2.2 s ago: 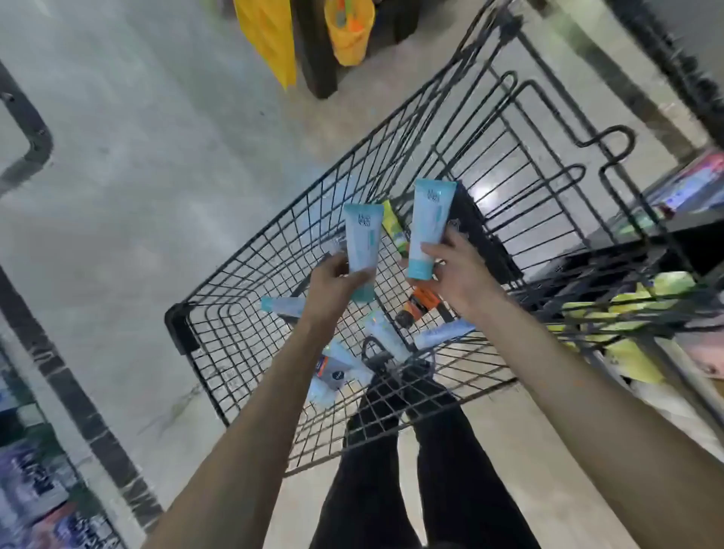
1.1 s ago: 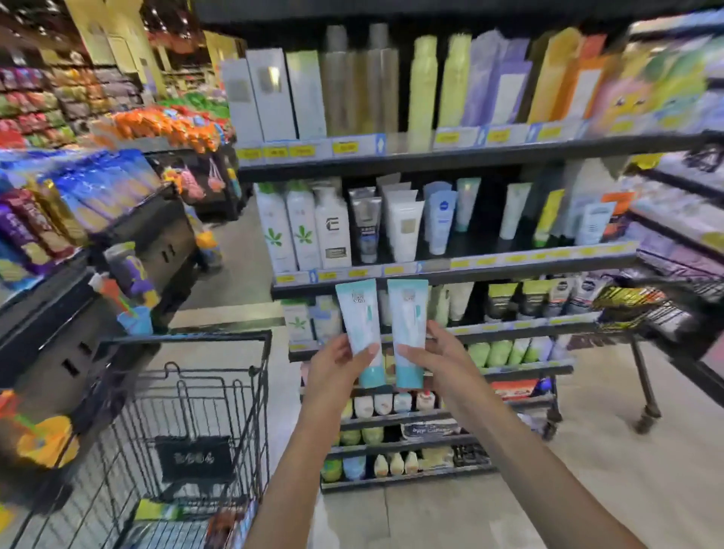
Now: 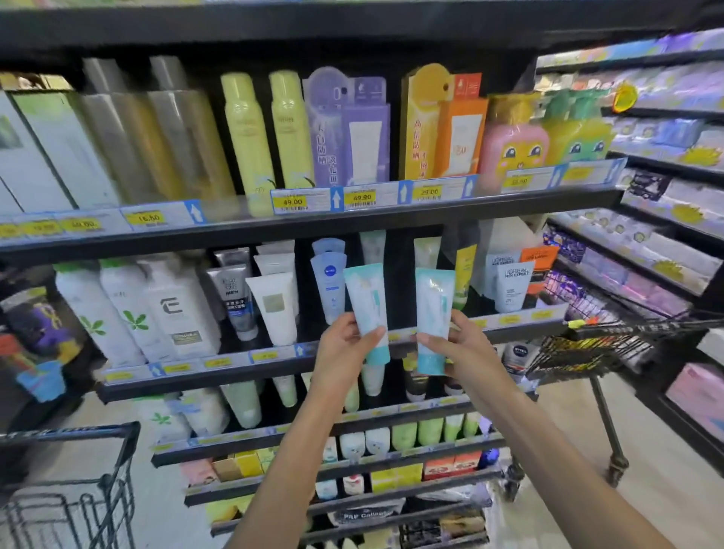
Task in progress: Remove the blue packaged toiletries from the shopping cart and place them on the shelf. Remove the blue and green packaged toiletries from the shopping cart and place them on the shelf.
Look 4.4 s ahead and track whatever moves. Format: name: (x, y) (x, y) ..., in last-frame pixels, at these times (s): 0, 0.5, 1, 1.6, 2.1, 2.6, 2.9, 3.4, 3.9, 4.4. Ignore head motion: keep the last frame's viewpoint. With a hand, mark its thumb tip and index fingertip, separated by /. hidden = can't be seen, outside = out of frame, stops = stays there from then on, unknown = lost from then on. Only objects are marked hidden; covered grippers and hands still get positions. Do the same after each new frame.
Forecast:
teal and white tube: (369, 311) (388, 273) (380, 268) (377, 252) stops
teal and white tube: (433, 319) (439, 285) (441, 278) (437, 275) (384, 284) stops
left hand: (381, 331)/(374, 318) (393, 290)/(381, 284) (384, 287)/(370, 277) (383, 291)/(371, 291) (375, 339)/(352, 331) (368, 348)/(350, 336) (368, 349)/(349, 339) (368, 348)/(352, 329) (271, 462)/(239, 432) outside
right hand: (417, 336)/(425, 315) (427, 299)/(431, 281) (431, 295)/(434, 276) (428, 292)/(430, 272) (377, 304)/(385, 283) (376, 316)/(383, 295) (373, 312)/(381, 294) (388, 313)/(405, 292) (315, 429)/(317, 380) outside

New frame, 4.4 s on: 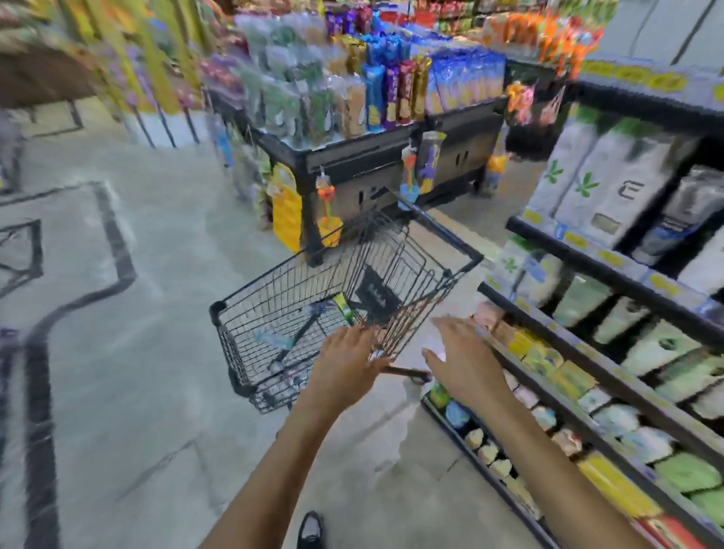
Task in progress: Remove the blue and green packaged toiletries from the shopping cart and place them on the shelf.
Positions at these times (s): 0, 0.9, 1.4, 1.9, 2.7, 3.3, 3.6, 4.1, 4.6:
teal and white tube: (273, 338) (273, 338) (279, 337) (274, 339) (348, 252) (536, 331) (689, 402) outside outside
pale green and white tube: hidden (315, 318) (326, 351) (325, 350) (381, 261) (591, 368) outside outside outside
left hand: (389, 358)/(370, 339) (287, 323)/(279, 317) (274, 344)/(277, 330) (267, 347)/(269, 334) (346, 258)/(348, 251) (526, 362)/(537, 330) (677, 442)/(692, 398) outside outside
right hand: (424, 345)/(436, 312) (320, 308)/(329, 308) (329, 359)/(336, 358) (326, 358)/(335, 352) (368, 269)/(381, 260) (557, 371)/(591, 361) outside outside outside

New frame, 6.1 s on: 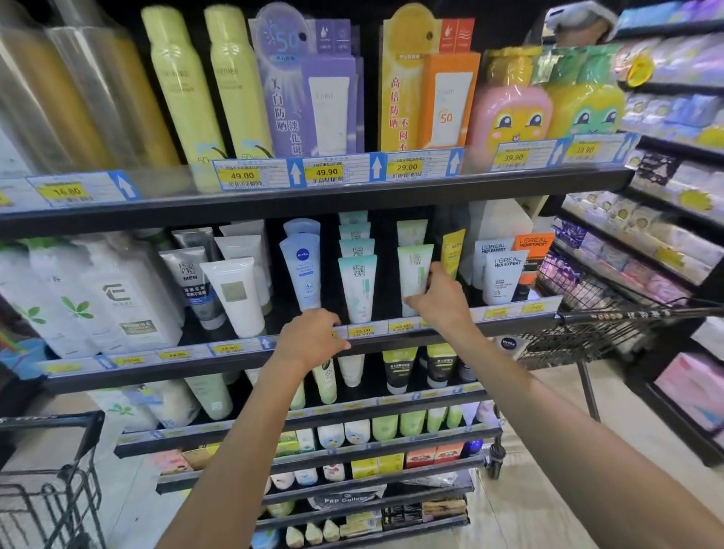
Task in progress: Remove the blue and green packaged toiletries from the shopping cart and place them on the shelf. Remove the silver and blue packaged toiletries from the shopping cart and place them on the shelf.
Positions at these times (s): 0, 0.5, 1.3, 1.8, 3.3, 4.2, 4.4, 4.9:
pale green and white tube: (414, 277) (415, 271) (412, 260) stops
left hand: (348, 341)/(337, 331) (349, 340)/(338, 328) (349, 338)/(338, 326) (349, 340)/(337, 330) outside outside outside outside
right hand: (404, 301)/(421, 280) (402, 299)/(425, 291) (403, 288)/(419, 282) (401, 293)/(423, 290) outside outside outside outside

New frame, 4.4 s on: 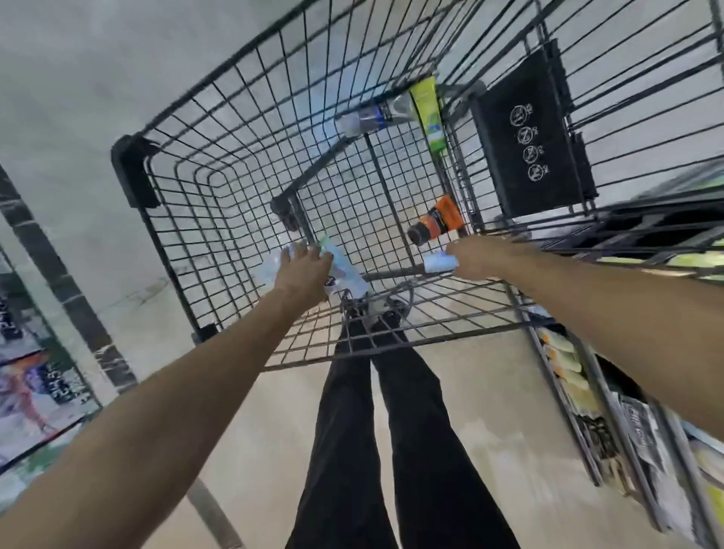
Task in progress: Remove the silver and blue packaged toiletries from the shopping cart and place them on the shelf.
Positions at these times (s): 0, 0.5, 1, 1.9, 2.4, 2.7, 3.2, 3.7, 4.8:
silver Nivea Men tube: (326, 280) (323, 277) (332, 227) outside hidden hidden hidden hidden hidden
light blue Nivea tube: (448, 261) (443, 262) (446, 251) outside hidden hidden hidden hidden hidden
left hand: (322, 288)/(326, 256) (316, 278)/(325, 252) (329, 247)/(320, 227) outside unknown
right hand: (460, 268)/(457, 261) (442, 266)/(449, 253) (456, 260)/(443, 237) outside unknown

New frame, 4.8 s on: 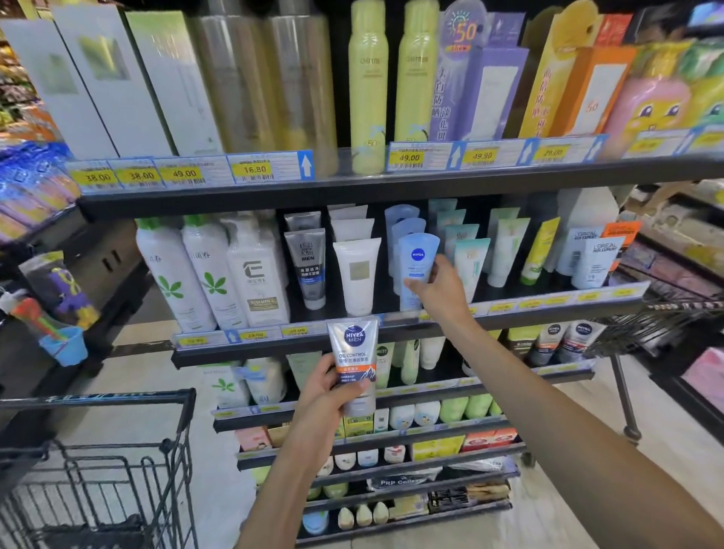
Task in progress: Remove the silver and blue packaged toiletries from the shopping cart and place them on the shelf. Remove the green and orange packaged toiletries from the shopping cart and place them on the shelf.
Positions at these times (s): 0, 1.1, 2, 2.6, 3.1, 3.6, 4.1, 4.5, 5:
silver Nivea Men tube: (355, 363) (489, 389) (622, 392) (578, 341) (564, 337) (561, 335) (564, 338) (560, 338) (566, 339)
left hand: (368, 390)/(355, 356) (502, 414)/(475, 377) (631, 412)/(601, 390) (579, 359)/(564, 347) (564, 352)/(547, 340) (561, 347)/(544, 334) (562, 354)/(549, 346) (560, 354)/(545, 349) (566, 360)/(544, 360)
right hand: (405, 281)/(419, 264) (556, 371)/(551, 337) (664, 402)/(650, 376) (614, 381)/(595, 351) (613, 385)/(590, 354) (613, 387)/(588, 353) (614, 386)/(590, 354) (612, 386)/(588, 354) (615, 383)/(595, 356)

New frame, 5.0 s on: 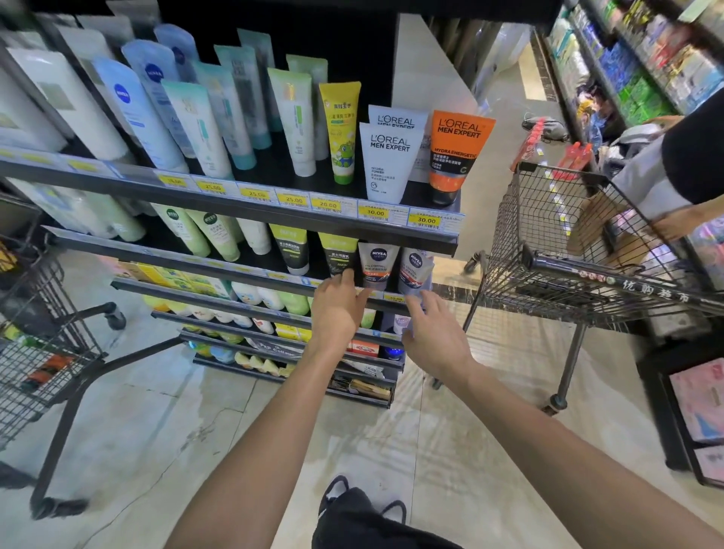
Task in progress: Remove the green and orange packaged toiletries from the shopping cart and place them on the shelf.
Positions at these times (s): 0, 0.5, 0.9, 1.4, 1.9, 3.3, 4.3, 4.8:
orange L'Oreal tube: (45, 372) (45, 372) (45, 372) (45, 372) (45, 372) (29, 381) outside outside
left hand: (368, 288)/(350, 280) (235, 341)/(219, 324) outside outside outside outside outside outside
right hand: (406, 329)/(409, 296) (280, 339)/(289, 309) (16, 414)/(26, 369) outside outside outside/(3, 383) outside outside

